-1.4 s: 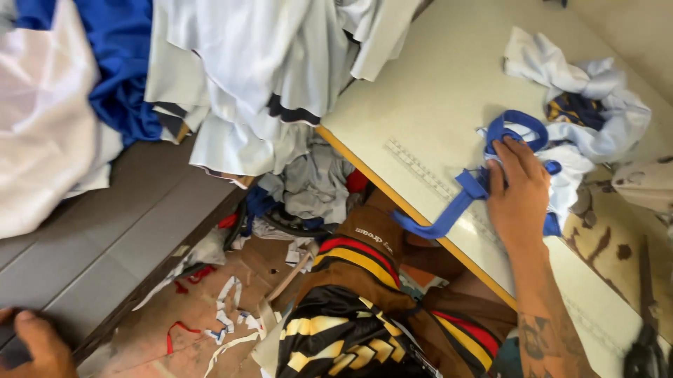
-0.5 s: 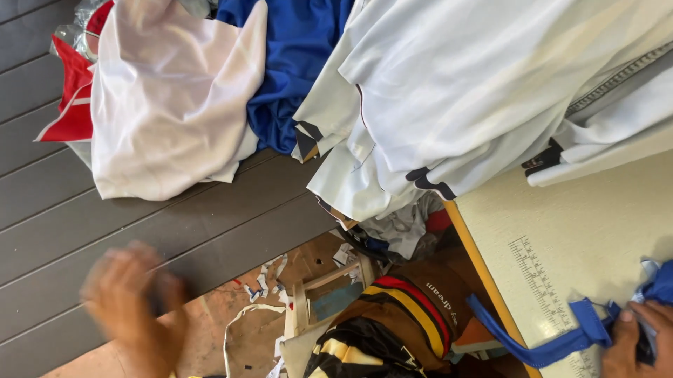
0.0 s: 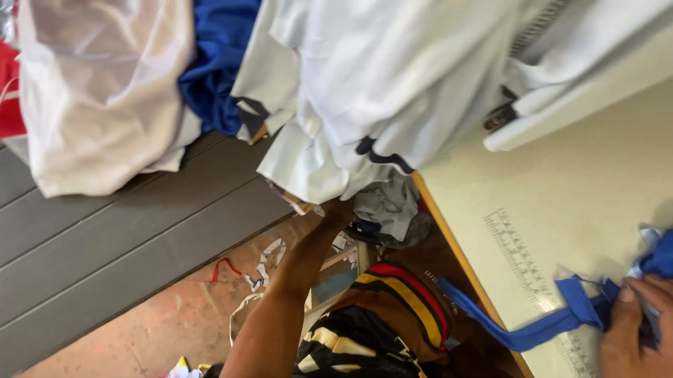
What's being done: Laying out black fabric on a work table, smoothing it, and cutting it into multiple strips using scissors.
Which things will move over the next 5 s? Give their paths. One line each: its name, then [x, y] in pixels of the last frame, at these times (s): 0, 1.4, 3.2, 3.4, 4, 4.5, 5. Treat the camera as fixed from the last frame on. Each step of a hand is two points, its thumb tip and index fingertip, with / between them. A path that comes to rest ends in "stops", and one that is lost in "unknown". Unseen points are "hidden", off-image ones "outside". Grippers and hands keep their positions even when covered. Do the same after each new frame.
black fabric strip: hidden [335, 262] [487, 264] outside outside outside outside
white jersey with blue trim: [647, 278] outside outside stops
left hand: [359, 190]/[344, 180] [328, 270]/[311, 259] [555, 377]/[583, 301] outside [532, 291]/[564, 238] outside outside/[353, 373]
right hand: [634, 290]/[629, 281] [597, 295]/[608, 282] outside outside outside outside outside

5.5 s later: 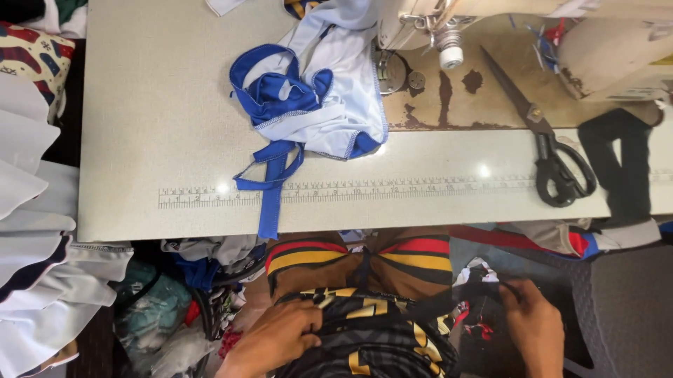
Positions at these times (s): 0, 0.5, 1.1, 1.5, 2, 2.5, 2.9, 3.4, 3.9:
black fabric strip: [405, 315] [400, 308] [347, 317] hidden hidden hidden hidden [352, 288] [299, 279]
white jersey with blue trim: [316, 89] [316, 89] [316, 89] [265, 43] [250, 101] [168, 68] outside [198, 50] [198, 50]
left hand: [319, 345]/[313, 336] [256, 311]/[254, 310] [297, 261]/[300, 242] [220, 89]/[212, 104] [312, 25]/[295, 3] outside [223, 29]/outside [337, 297]/[337, 254] [238, 266]/[265, 268]
right hand: [502, 291]/[504, 290] [537, 286]/[534, 282] [514, 271]/[513, 261] [408, 221]/[398, 217] [270, 239]/[251, 234] [432, 194]/[431, 178] [417, 216]/[418, 203] [366, 284]/[370, 281] [372, 327]/[390, 323]

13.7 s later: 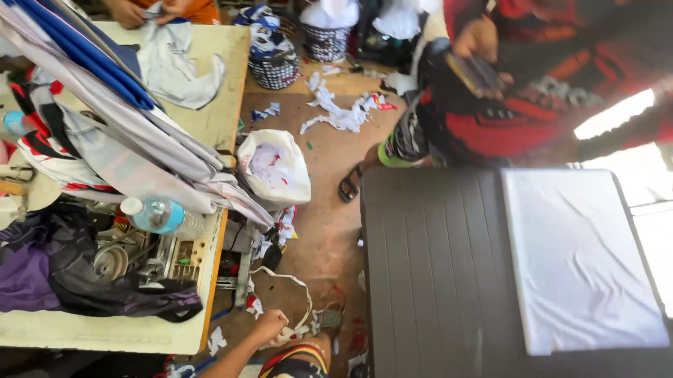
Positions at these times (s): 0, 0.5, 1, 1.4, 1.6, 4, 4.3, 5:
large black-handled scissors: hidden [368, 271] [307, 223] [349, 142] [346, 122] [445, 24] [429, 61] [396, 137]
long black fabric: hidden [433, 59] [433, 59] [433, 59] [433, 59] [447, 15] outside [363, 101]
left hand: [282, 321]/[285, 326] [307, 300]/[309, 300] [322, 229]/[325, 233] [349, 150]/[351, 147] [346, 123]/[349, 114] unknown

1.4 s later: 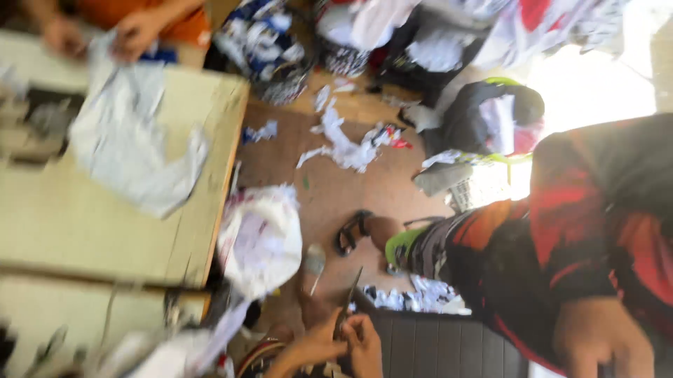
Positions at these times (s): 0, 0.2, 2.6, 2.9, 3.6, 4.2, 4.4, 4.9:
large black-handled scissors: [347, 305] [347, 279] [485, 100] [454, 133] [397, 195] [401, 199] [414, 192] [486, 156]
long black fabric: [466, 116] [466, 116] [492, 86] [514, 62] [366, 137] [398, 138] stops
white cloth scrap with red trim: [498, 121] [498, 121] [498, 121] [498, 121] [498, 121] [454, 160] [478, 143] [537, 116]
left hand: [347, 342]/[349, 319] [349, 308]/[353, 270] unknown
right hand: [342, 324]/[343, 328] [350, 287]/[349, 299] [477, 85]/[467, 94] [488, 67]/[479, 70] [409, 185]/[403, 193] [414, 196]/[409, 199] [424, 189]/[422, 192] [502, 153]/[497, 157]

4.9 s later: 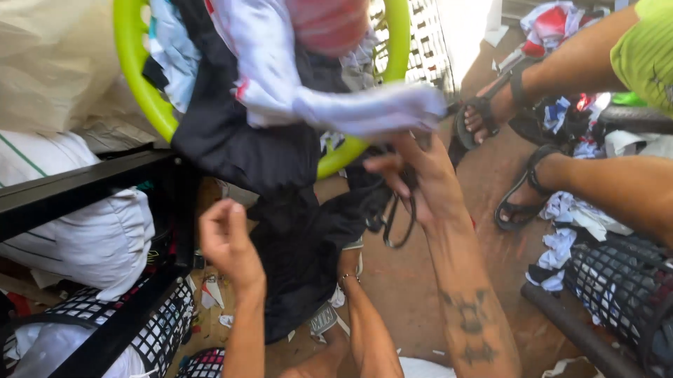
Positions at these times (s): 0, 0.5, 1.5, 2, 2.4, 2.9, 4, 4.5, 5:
large black-handled scissors: [402, 200] [425, 294] hidden outside outside outside outside stops
black fabric panel: [363, 194] [372, 175] outside outside outside outside outside stops
white cloth scrap with red trim: [289, 84] outside outside outside outside outside outside outside hidden
left hand: [249, 205]/[243, 199] [374, 229]/[367, 229] outside outside outside outside outside outside outside
right hand: [398, 141]/[393, 123] [407, 279]/[408, 266] outside outside outside outside outside outside outside

